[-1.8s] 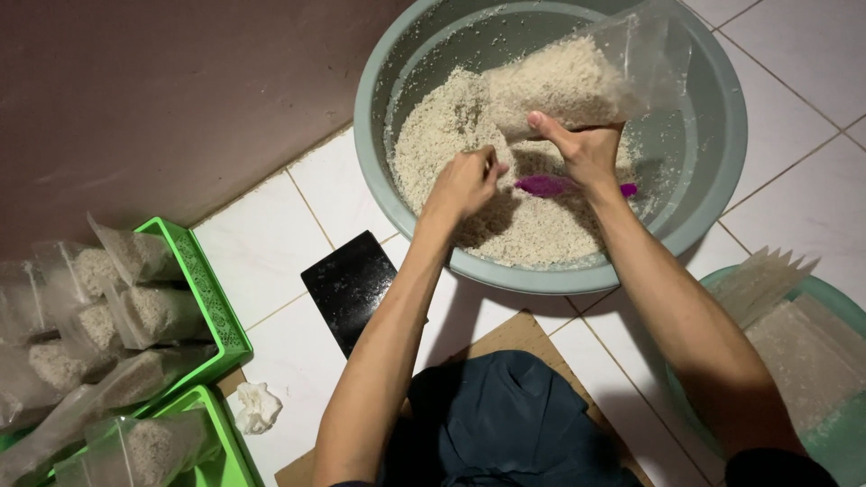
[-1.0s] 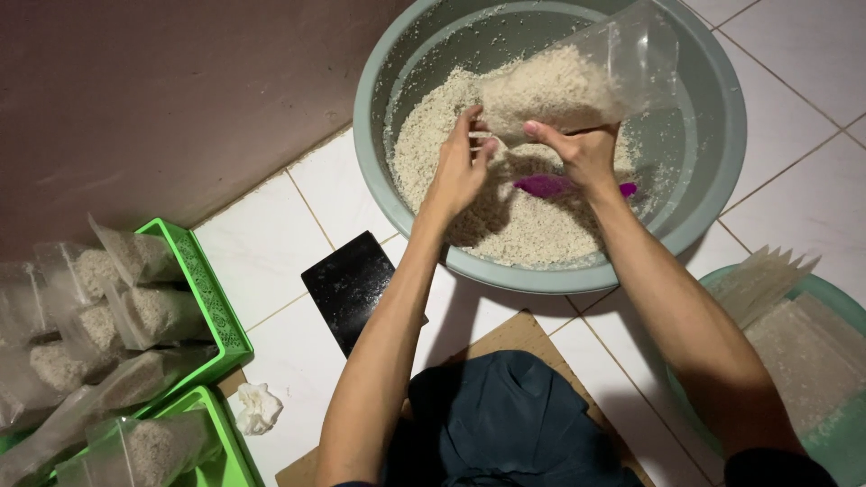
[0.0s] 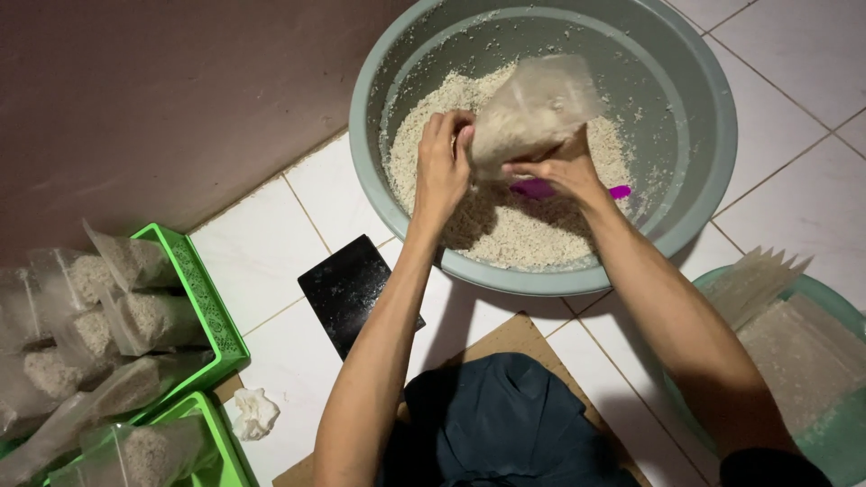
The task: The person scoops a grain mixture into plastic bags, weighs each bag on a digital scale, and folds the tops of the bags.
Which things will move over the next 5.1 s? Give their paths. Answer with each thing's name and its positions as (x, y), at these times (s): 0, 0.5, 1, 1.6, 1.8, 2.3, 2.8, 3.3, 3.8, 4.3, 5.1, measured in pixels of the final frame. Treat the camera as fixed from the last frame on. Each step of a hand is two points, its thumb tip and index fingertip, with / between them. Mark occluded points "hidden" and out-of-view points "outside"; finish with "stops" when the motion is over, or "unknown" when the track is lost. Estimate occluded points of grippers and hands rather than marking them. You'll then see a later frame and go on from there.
clear plastic bag of grain mixture: (530, 114) (519, 132) (529, 123) (520, 132) (520, 127) (527, 106) (544, 95) (547, 118) (536, 99) (536, 100) (505, 97)
left hand: (470, 126)/(475, 118) (485, 116)/(485, 113) (481, 69)/(486, 64) (519, 70)/(522, 72) (524, 49)/(528, 57) (451, 129)/(459, 104) (492, 99)/(558, 50) (554, 99)/(547, 88) (513, 53)/(502, 66) (480, 178)/(477, 122) (499, 178)/(471, 110)
right hand: (532, 179)/(553, 92) (520, 205)/(538, 107) (545, 188)/(567, 99) (522, 186)/(527, 101) (520, 184)/(518, 105) (505, 158)/(543, 148) (514, 153)/(540, 107) (506, 150)/(516, 138) (512, 142)/(539, 131) (509, 149)/(541, 116) (486, 177)/(502, 123)

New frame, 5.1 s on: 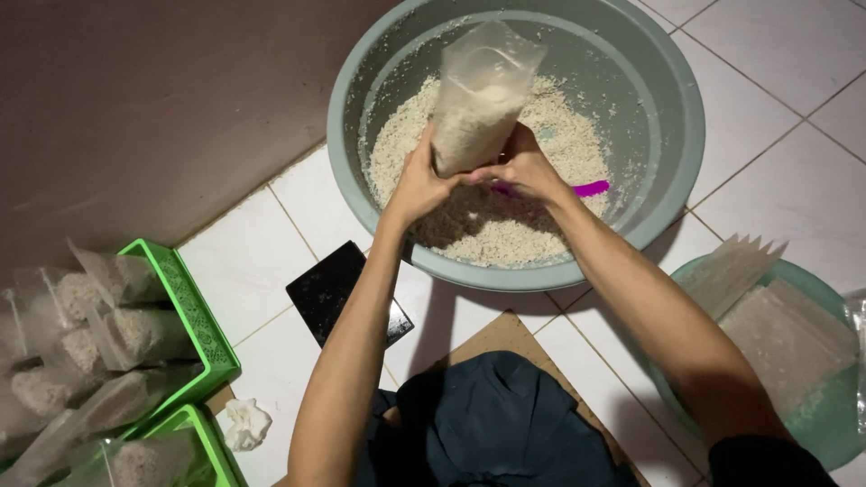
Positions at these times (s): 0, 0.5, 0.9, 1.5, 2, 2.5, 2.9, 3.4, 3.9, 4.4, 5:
clear plastic bag of grain mixture: (482, 100) (496, 95) (512, 77) (506, 82) (495, 85) (511, 92) (506, 94) (479, 111) (468, 107) (475, 108) (466, 103)
left hand: (481, 181)/(449, 115) (472, 175)/(455, 134) (456, 163)/(449, 167) (480, 160)/(449, 109) (481, 164)/(456, 117) (478, 164)/(458, 133) (453, 154)/(447, 161) (490, 179)/(445, 118) (490, 165)/(438, 115) (490, 168)/(437, 119) (447, 161)/(423, 132)
right hand: (468, 180)/(481, 126) (479, 159)/(495, 112) (481, 146)/(509, 105) (478, 152)/(500, 108) (475, 164)/(492, 117) (477, 166)/(501, 110) (454, 141)/(495, 107) (456, 172)/(473, 128) (496, 171)/(491, 143) (484, 190)/(478, 131) (450, 181)/(465, 135)

